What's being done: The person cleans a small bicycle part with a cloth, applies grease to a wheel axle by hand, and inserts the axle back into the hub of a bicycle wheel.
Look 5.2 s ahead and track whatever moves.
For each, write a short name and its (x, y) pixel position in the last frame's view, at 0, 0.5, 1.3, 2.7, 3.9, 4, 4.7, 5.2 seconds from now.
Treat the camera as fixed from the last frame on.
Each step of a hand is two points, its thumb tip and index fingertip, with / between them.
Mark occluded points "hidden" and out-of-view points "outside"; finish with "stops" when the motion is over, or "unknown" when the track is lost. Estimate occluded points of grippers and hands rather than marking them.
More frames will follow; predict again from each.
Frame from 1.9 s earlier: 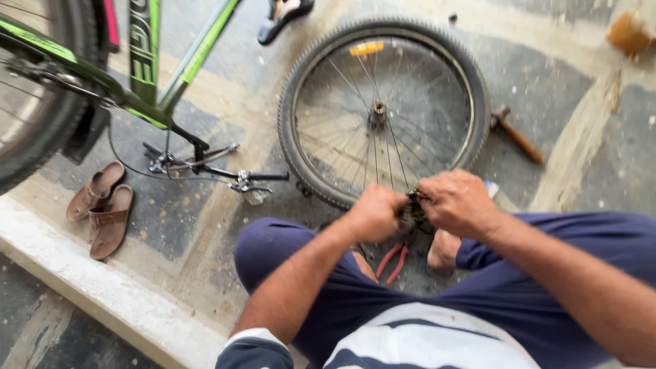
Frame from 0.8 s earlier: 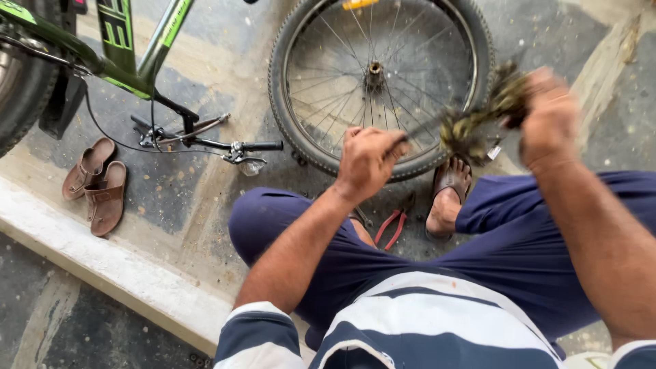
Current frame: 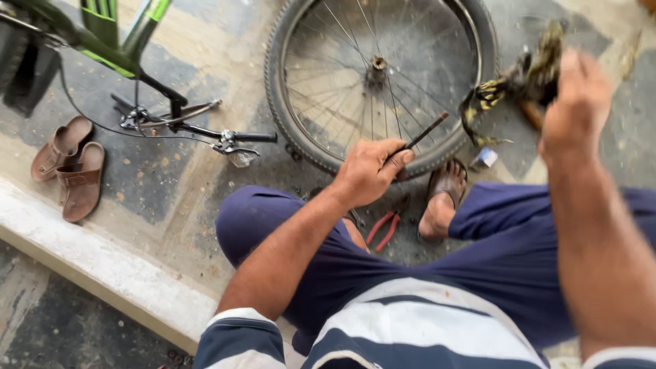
dark metal axle rod: (418, 138) (412, 153) (413, 136) (394, 137) (128, 172) (169, 206) (281, 205) (308, 159)
greasy dark yellow rag: (518, 84) (433, 143) (415, 123) (438, 120) (382, 219) stops
left hand: (411, 153)/(408, 152) (407, 153)/(422, 168) (415, 147)/(416, 158) (394, 132)/(407, 127) (131, 171)/(143, 166) (175, 197)/(175, 195) (288, 204)/(286, 207) (315, 151)/(311, 155)
right hand: (557, 62)/(539, 79) (434, 147)/(431, 143) (422, 132)/(419, 137) (432, 114)/(435, 102) (383, 211)/(389, 192) (398, 211)/(403, 195) (431, 201)/(427, 181) (447, 214)/(441, 192)

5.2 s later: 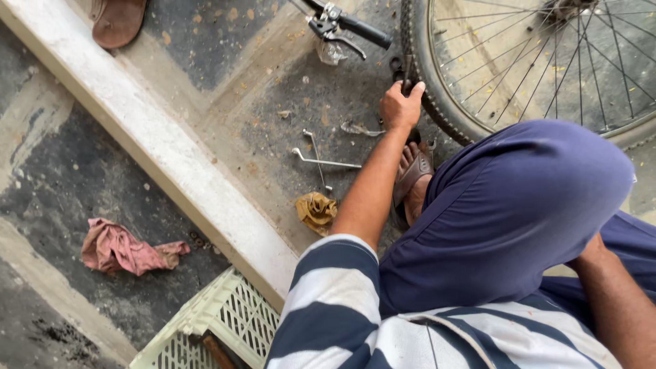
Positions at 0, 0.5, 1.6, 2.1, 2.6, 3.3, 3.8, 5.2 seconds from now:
dark metal axle rod: (406, 87) hidden hidden (571, 33) outside outside outside outside
small axle cone nut: hidden (403, 79) hidden hidden hidden outside outside outside
detached bicycle wheel: (559, 12) (601, 4) stops
left hand: (421, 82)/(411, 82) (398, 85)/(393, 73) (419, 80)/(416, 77) (612, 63)/(583, 50) outside outside outside outside
right hand: (533, 224)/(540, 196) (527, 219)/(532, 190) (516, 219)/(518, 203) outside outside outside outside outside

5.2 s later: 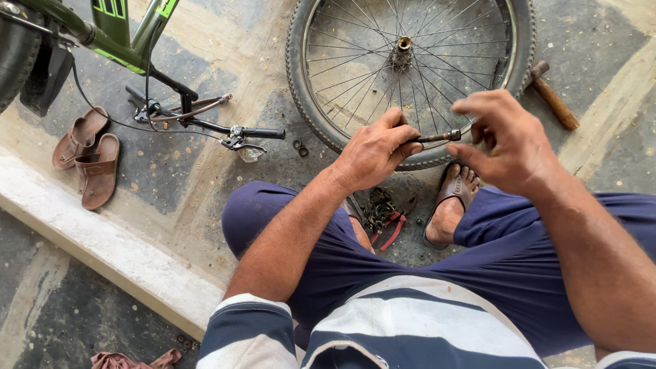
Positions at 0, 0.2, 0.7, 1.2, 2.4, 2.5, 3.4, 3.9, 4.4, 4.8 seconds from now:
small axle cone nut: (455, 135) (453, 135) (450, 137) (448, 138) (451, 136) (452, 137) (450, 144) (446, 145) (445, 149) (441, 150)
left hand: (420, 149)/(415, 137) (419, 149)/(414, 137) (418, 151)/(414, 140) (420, 152)/(416, 140) (421, 154)/(425, 139) (418, 155)/(422, 141) (422, 159)/(424, 143) (419, 161)/(420, 145) (421, 165)/(419, 149) (423, 166)/(423, 148)
right hand: (454, 141)/(461, 106) (461, 131)/(464, 102) (462, 130)/(463, 106) (458, 129)/(461, 111) (458, 138)/(453, 119) (457, 142)/(454, 120) (449, 152)/(457, 118) (446, 151)/(454, 118) (443, 155)/(451, 124) (442, 147)/(445, 120)

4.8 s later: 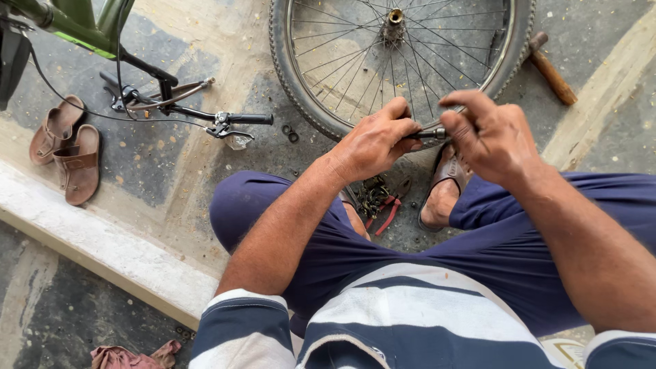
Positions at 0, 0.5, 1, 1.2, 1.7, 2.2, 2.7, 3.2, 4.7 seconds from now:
dark metal axle rod: (418, 134) (418, 135) (416, 135) (419, 136) (418, 137) (418, 137) (417, 136) (420, 138) (388, 105)
left hand: (420, 149)/(419, 130) (420, 148)/(418, 132) (420, 148)/(416, 133) (421, 148)/(418, 132) (421, 149)/(418, 133) (422, 150)/(420, 134) (421, 148)/(425, 124) (429, 148)/(424, 116) (406, 120)/(411, 99)
right hand: (440, 129)/(443, 100) (440, 134)/(444, 104) (439, 134)/(441, 104) (437, 140)/(440, 106) (432, 142)/(438, 105) (435, 143)/(441, 111) (434, 139)/(440, 111) (435, 144)/(444, 131) (557, 88)/(543, 80)

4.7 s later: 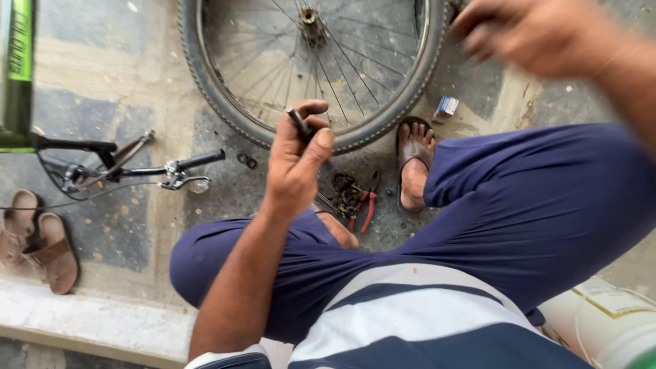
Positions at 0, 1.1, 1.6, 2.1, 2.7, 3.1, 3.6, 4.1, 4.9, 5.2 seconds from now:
dark metal axle rod: (301, 126) (325, 138) (326, 133) (326, 139) (325, 127) (324, 126) (327, 122) (330, 121) (342, 131) (338, 130)
small blue and white box: (446, 108) (450, 81) (374, 131) (343, 119) (341, 109) (334, 112) (343, 108) (344, 118) (364, 123) (371, 139)
clear packet of ball bearings: hidden hidden hidden (343, 120) (352, 118) (357, 117) (364, 116) (366, 125) (363, 117) (359, 120)
left hand: (325, 136)/(324, 111) (349, 135)/(340, 128) (349, 122)/(351, 107) (323, 109)/(334, 105) (345, 114)/(343, 115) (346, 114)/(343, 116) (347, 110)/(345, 110) (347, 112)/(337, 103) (356, 120)/(356, 112) (359, 123)/(358, 112)
right hand: (475, 41)/(461, 35) (443, 97)/(442, 74) (373, 147)/(361, 115) (354, 138)/(344, 102) (351, 122)/(354, 108) (352, 120)/(349, 105) (370, 113)/(373, 106) (375, 110)/(380, 106) (372, 122)/(366, 109) (374, 108)/(370, 105)

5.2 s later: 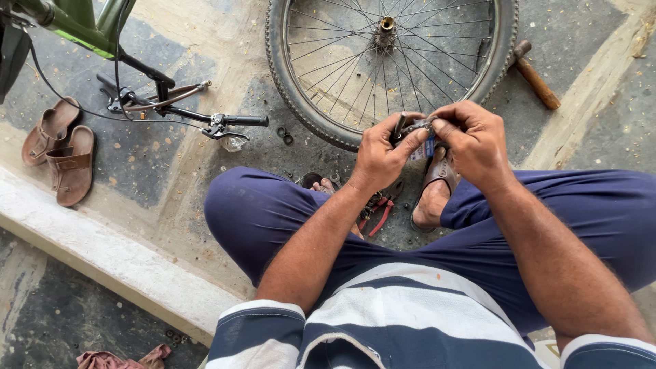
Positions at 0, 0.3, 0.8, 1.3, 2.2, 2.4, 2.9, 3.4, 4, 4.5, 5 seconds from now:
dark metal axle rod: (398, 130) (396, 131) (395, 129) (403, 133) (404, 131) (402, 133) (410, 139) (408, 142) (421, 179) (480, 347) (510, 368)
small blue and white box: (422, 148) (416, 152) (413, 159) (419, 155) (423, 165) (421, 165) (425, 166) (423, 181) (471, 165) hidden hidden
clear packet of ball bearings: (418, 127) (422, 132) (421, 142) (425, 138) (433, 146) (432, 145) (433, 150) (423, 166) (468, 188) hidden hidden
left hand: (420, 129)/(420, 121) (420, 128)/(421, 125) (417, 129)/(420, 131) (419, 127)/(419, 124) (427, 134)/(431, 135) (428, 134)/(429, 132) (430, 138)/(427, 135) (429, 150)/(430, 151) (457, 181)/(463, 170) (480, 303)/(492, 289) (485, 335)/(499, 319)
right hand: (436, 122)/(432, 118) (428, 129)/(430, 121) (427, 133)/(427, 126) (431, 130)/(431, 120) (447, 136)/(445, 128) (451, 128)/(443, 125) (440, 142)/(441, 134) (440, 173)/(442, 164) (476, 166)/(480, 153) (475, 207)/(485, 195) (473, 214)/(486, 204)

